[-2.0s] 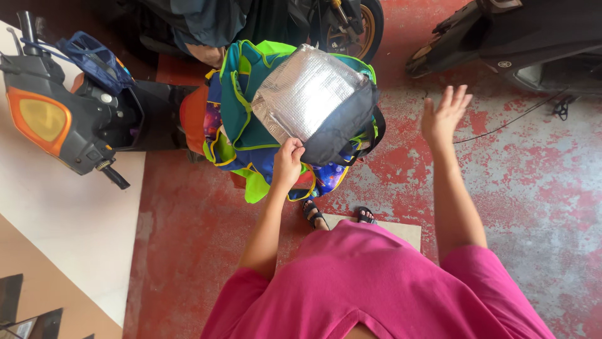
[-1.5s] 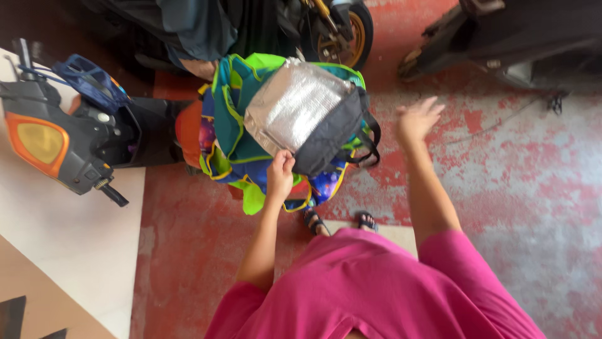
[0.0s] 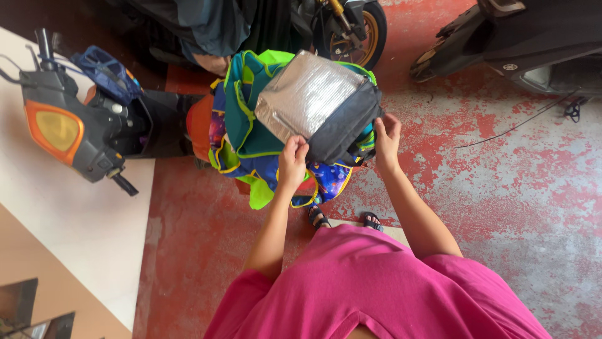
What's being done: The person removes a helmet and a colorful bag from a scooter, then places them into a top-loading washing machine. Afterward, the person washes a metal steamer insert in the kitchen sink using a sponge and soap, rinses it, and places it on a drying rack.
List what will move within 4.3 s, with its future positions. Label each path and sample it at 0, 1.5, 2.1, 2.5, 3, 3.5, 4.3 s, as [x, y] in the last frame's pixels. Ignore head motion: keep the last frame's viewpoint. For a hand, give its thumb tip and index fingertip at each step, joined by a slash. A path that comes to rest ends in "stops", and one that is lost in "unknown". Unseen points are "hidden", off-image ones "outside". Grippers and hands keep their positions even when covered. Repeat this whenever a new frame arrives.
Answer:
silver and black insulated bag: [320, 106] [306, 95] [204, 128] [128, 164] [150, 171] [119, 188] [129, 180]
teal swim vest with green trim: [246, 108] [246, 108] [246, 108] [243, 115] [205, 101] [246, 128] [222, 127]
left hand: [306, 145]/[304, 144] [282, 118]/[270, 92] [156, 142]/[141, 142] [112, 183]/[95, 187] [127, 177]/[122, 174] [115, 185]/[107, 182] [126, 178]/[119, 176]
right hand: [377, 119]/[385, 111] [365, 91]/[377, 70] [280, 113]/[271, 97] [253, 164]/[250, 132] [233, 83]/[236, 71] [241, 166]/[218, 156] [237, 164]/[216, 145]

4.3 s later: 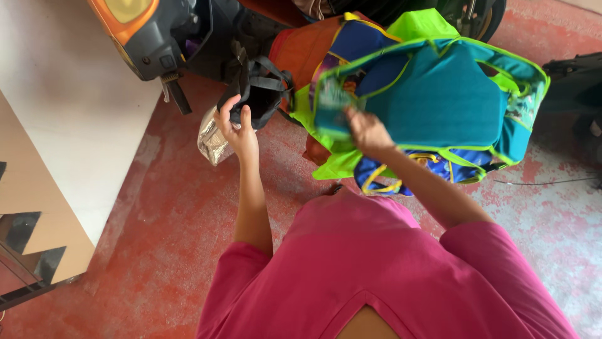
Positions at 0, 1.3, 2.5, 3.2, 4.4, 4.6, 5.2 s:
silver and black insulated bag: [241, 108] [313, 78] [358, 79] [368, 90] stops
teal swim vest with green trim: [442, 102] hidden outside outside outside outside outside
blue swim vest with yellow trim: [404, 168] outside outside outside outside outside outside
neon green fabric bag: [337, 162] [505, 97] [588, 182] [545, 225] [551, 216] [575, 217] outside
black sling bag: hidden hidden [458, 93] [478, 67] [486, 67] [528, 58] outside
left hand: [247, 106]/[239, 100] [359, 87]/[358, 69] [415, 130]/[417, 115] [440, 93]/[447, 93] [458, 72]/[481, 77] [506, 53]/[527, 69] outside
right hand: [354, 133]/[349, 104] outside outside outside outside outside outside

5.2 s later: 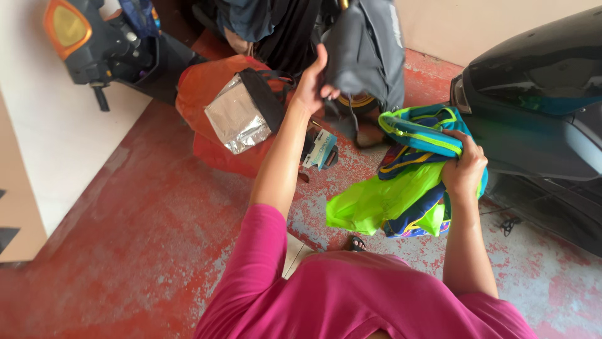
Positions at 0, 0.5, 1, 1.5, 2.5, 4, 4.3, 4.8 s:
teal swim vest with green trim: [423, 134] [480, 199] outside outside outside outside outside outside
blue swim vest with yellow trim: [414, 179] [462, 234] outside outside outside outside outside outside
neon green fabric bag: [386, 198] [438, 281] outside outside outside outside outside outside
black sling bag: [365, 55] [361, 182] outside outside outside outside outside outside
left hand: [318, 50]/[338, 68] [303, 152]/[341, 152] outside/[529, 326] outside outside outside outside outside
right hand: [459, 156]/[448, 131] [525, 209]/[533, 197] outside outside outside outside outside outside

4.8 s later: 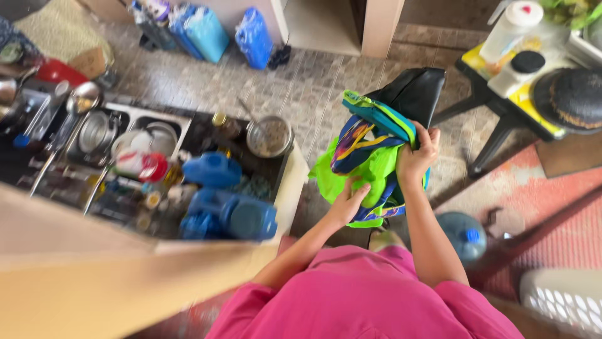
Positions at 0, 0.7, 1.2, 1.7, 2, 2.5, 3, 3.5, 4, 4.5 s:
teal swim vest with green trim: [381, 115] [363, 21] outside outside outside outside outside outside outside outside
blue swim vest with yellow trim: [369, 155] [358, 68] [312, 24] [254, 6] [211, 0] outside outside outside outside outside
neon green fabric bag: [357, 177] [362, 73] [322, 15] outside outside outside outside outside outside outside
black sling bag: [414, 94] [388, 6] hidden hidden hidden hidden hidden hidden hidden hidden
left hand: [367, 186]/[359, 175] [387, 67]/[359, 53] [327, 21]/[312, 11] outside outside outside outside outside outside outside
right hand: [410, 142]/[411, 123] [382, 34]/[384, 27] outside outside outside outside outside outside outside outside

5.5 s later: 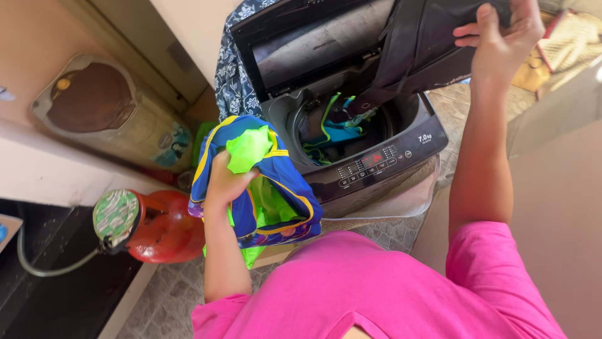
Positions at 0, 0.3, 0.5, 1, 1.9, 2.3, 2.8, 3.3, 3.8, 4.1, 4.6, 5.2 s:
blue swim vest with yellow trim: [259, 181] [260, 188] [266, 185] [266, 182] [271, 178] [274, 177] [270, 184] [277, 176] [317, 151] [354, 77] [342, 101] [349, 115]
neon green fabric bag: [254, 179] [264, 178] [270, 175] [274, 175] [281, 166] [286, 168] [276, 177] [282, 161] [293, 164] [264, 159] [247, 139] [309, 111]
black sling bag: [433, 47] [416, 45] [404, 54] [393, 73] [480, 90] [468, 80] [406, 45] hidden hidden hidden hidden hidden
left hand: [257, 170]/[255, 153] [263, 169]/[259, 153] [269, 164]/[264, 150] [271, 160]/[264, 149] [282, 156]/[277, 141] [285, 155]/[280, 139] [274, 167]/[269, 153] [284, 154]/[275, 136] [307, 135]/[298, 124] [261, 122]/[247, 107] [225, 87]/[205, 71] [308, 26]/[302, 15]
right hand: [486, 5]/outside [477, 3]/outside [469, 15]/[464, 6] [465, 29]/[460, 30] [544, 41]/[528, 27] [525, 42]/[515, 37] [466, 20]/[459, 18] [326, 141]/[306, 95] [348, 107]/[334, 93] [410, 34]/[406, 12] [357, 130]/[348, 110] [315, 115]/[314, 104]

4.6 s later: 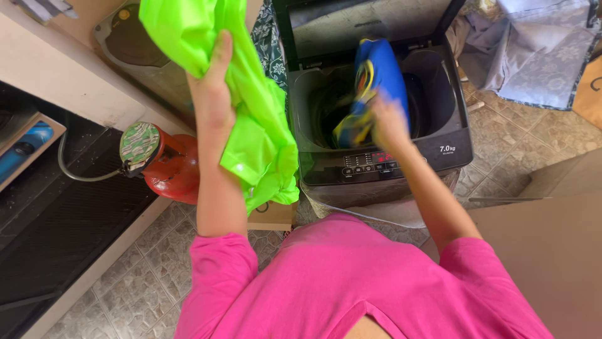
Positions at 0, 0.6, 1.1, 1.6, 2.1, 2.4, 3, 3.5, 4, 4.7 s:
blue swim vest with yellow trim: [374, 94] [377, 110] [325, 119] [325, 119] [325, 119] [325, 119] [331, 121] [330, 130] [334, 140] [334, 140]
neon green fabric bag: [240, 99] [308, 87] [398, 74] [389, 108] [377, 117] [373, 121] [370, 125] [371, 121] [368, 123] [372, 116]
left hand: [225, 40]/[213, 20] outside [329, 94]/[325, 67] [351, 144]/[346, 117] [351, 143]/[346, 120] [352, 140]/[348, 128] [343, 144]/[340, 123] [352, 146]/[346, 127] [354, 146]/[350, 135] [346, 145]/[341, 133]
right hand: [371, 125]/[367, 102] [329, 97]/[331, 86] [411, 84]/[442, 58] [374, 131]/[379, 126] [358, 143]/[368, 120] [362, 147]/[369, 135] [368, 143]/[371, 134] [364, 152]/[365, 146] [371, 147]/[371, 145] [375, 137]/[361, 120]

